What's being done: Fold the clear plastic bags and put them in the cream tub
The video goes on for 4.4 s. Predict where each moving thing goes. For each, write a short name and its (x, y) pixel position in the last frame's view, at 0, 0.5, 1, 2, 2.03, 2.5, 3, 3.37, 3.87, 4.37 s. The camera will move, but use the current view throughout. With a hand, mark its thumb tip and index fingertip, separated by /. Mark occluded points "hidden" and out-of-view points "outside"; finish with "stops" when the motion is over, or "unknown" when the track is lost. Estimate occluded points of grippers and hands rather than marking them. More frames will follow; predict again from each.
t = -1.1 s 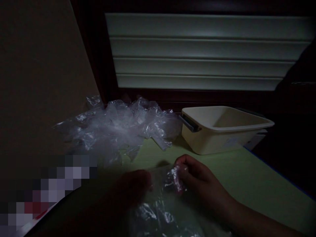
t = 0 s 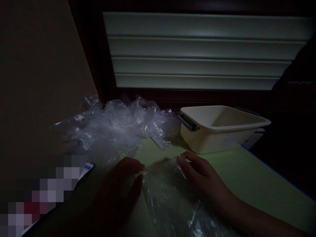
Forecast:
clear plastic bag: (175, 201) (175, 202) (176, 201) (178, 200) (178, 200) (170, 199) (183, 197) (181, 197) (180, 196) (178, 197)
left hand: (138, 175)/(143, 170) outside/(166, 223) (148, 194)/(153, 229) (152, 212)/(159, 185) (152, 212)/(159, 185) (147, 203)/(156, 175) (145, 203)/(155, 175) (144, 202)/(155, 177) (146, 201)/(155, 176) (145, 195)/(154, 172)
right hand: (175, 157)/(178, 170) (174, 160)/(176, 170) (176, 156)/(178, 166) (176, 156)/(174, 157) (177, 156)/(175, 155) (177, 186)/(163, 176) (219, 170)/(206, 165) (211, 159)/(191, 150) (204, 196)/(192, 169) (195, 176)/(186, 175)

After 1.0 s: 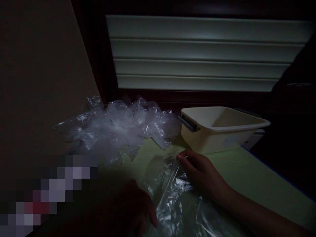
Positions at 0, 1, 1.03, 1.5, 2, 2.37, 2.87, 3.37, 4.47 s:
clear plastic bag: (177, 199) (179, 199) (179, 200) (171, 198) (184, 197) (182, 197) (181, 195) (179, 196) (181, 193)
left hand: (150, 193)/(154, 227) (153, 211)/(161, 185) (153, 211)/(161, 184) (148, 202)/(157, 174) (146, 202)/(156, 175) (145, 201)/(156, 176) (147, 201)/(156, 175) (147, 195)/(155, 172) (148, 194)/(154, 172)
right hand: (177, 156)/(179, 166) (177, 156)/(175, 157) (178, 156)/(176, 155) (178, 186)/(164, 175) (219, 170)/(206, 165) (212, 159)/(192, 150) (204, 196)/(192, 169) (196, 175)/(187, 175) (185, 226)/(173, 211)

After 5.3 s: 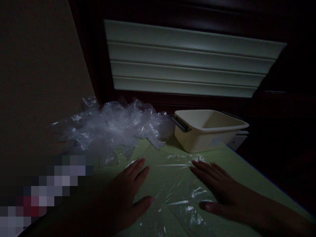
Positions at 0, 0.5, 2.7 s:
clear plastic bag: (175, 192) (175, 191) (170, 173)
left hand: (146, 195)/(150, 169) (144, 195)/(145, 168) (130, 202)/(150, 190)
right hand: (203, 207)/(189, 168) (212, 208)/(195, 165) (169, 198)/(166, 205)

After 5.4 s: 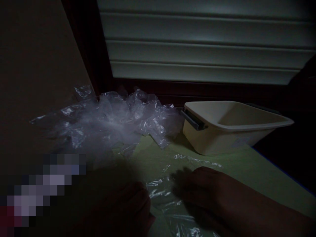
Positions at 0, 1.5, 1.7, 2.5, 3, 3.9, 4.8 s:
clear plastic bag: (169, 194) (179, 190) (179, 190) (181, 198) (181, 197) (181, 197) (172, 195)
left hand: (152, 207)/(150, 214) (161, 220)/(160, 214) (160, 222)/(159, 213) (165, 222)/(162, 218) (166, 227)/(168, 214) (164, 227)/(168, 222) (162, 234)/(169, 229)

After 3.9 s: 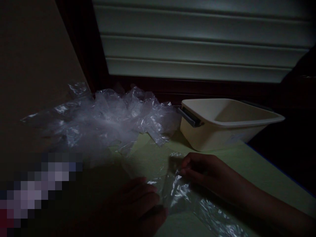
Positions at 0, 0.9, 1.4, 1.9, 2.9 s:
clear plastic bag: (178, 192) (169, 190) (175, 191) (169, 191) (172, 192)
left hand: (161, 222)/(166, 216) (159, 228)/(167, 223) (162, 223)/(165, 219) (160, 220)/(163, 219) (164, 229)/(161, 214)
right hand: (180, 171)/(183, 176) (175, 198)/(174, 207) (184, 177)/(178, 179) (177, 189)/(171, 192) (179, 181)/(174, 185)

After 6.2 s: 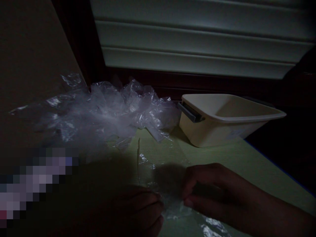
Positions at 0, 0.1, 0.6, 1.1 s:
clear plastic bag: (170, 188) (169, 188) (167, 186) (162, 185)
left hand: (157, 227)/(165, 218) (161, 230)/(169, 226) (161, 225)/(167, 223) (161, 224)/(171, 221)
right hand: (183, 198)/(184, 210) (179, 187)/(182, 198) (174, 181)/(160, 162) (169, 189)/(166, 197)

